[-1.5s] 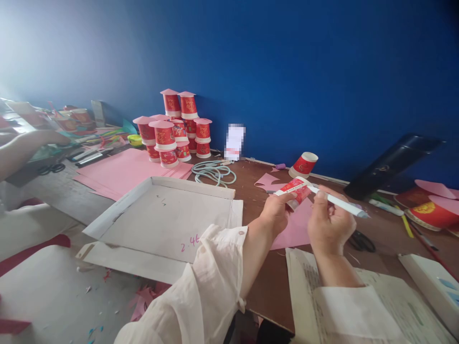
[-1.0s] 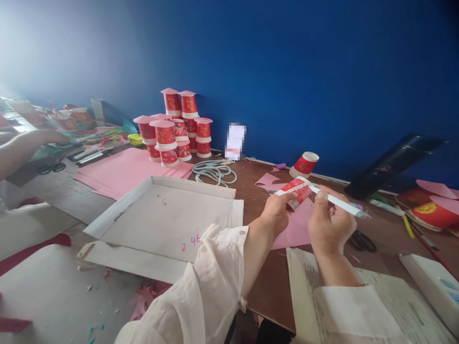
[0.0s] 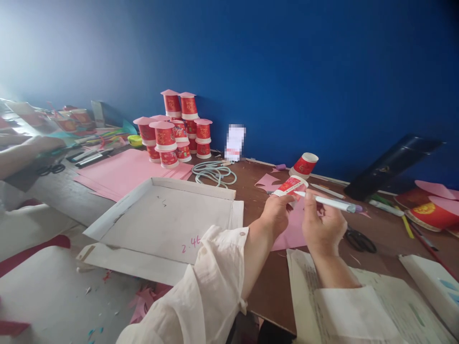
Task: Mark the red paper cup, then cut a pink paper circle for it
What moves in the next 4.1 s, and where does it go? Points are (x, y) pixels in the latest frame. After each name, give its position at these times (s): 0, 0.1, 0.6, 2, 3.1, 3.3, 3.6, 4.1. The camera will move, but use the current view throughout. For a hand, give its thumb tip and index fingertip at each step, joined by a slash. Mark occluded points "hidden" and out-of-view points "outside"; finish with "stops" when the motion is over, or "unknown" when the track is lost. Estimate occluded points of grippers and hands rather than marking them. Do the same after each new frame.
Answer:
white marker pen: (325, 201) (324, 201) (325, 201) (330, 201) stops
right hand: (309, 193)/(305, 192) (308, 194)/(305, 191) (309, 193)/(306, 192) (313, 194)/(309, 192) stops

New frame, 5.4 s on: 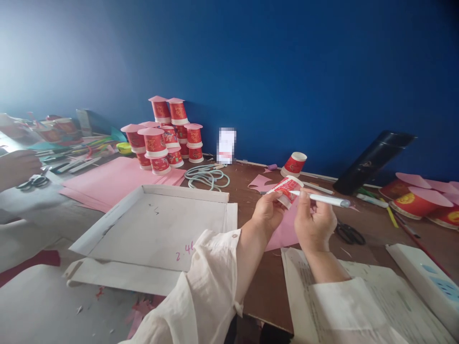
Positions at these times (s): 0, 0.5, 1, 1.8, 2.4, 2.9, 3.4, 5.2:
white marker pen: (321, 198) (318, 198) (316, 200) (307, 199) (318, 200) (313, 198) (314, 198) hidden
right hand: (302, 192)/(299, 190) (302, 193)/(298, 190) (301, 193)/(299, 187) (293, 193)/(291, 188) (303, 191)/(301, 186) (297, 192)/(294, 189) (298, 193)/(295, 189) unknown

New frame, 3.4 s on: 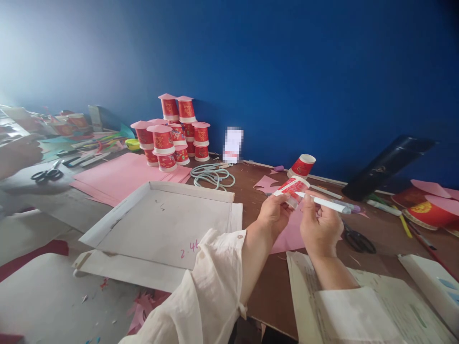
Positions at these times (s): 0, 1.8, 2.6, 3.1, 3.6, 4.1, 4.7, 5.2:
red paper cup: (292, 190) (294, 189) (296, 187) (299, 187) (309, 192) (290, 188) stops
white marker pen: (323, 203) hidden (323, 206) (325, 207) (336, 210) (340, 206) (329, 205) (329, 206)
left hand: (292, 194)/(289, 191) (290, 190)/(287, 187) (294, 191)/(291, 186) (306, 199)/(301, 189) (318, 200)/(316, 195) (293, 191)/(292, 186) stops

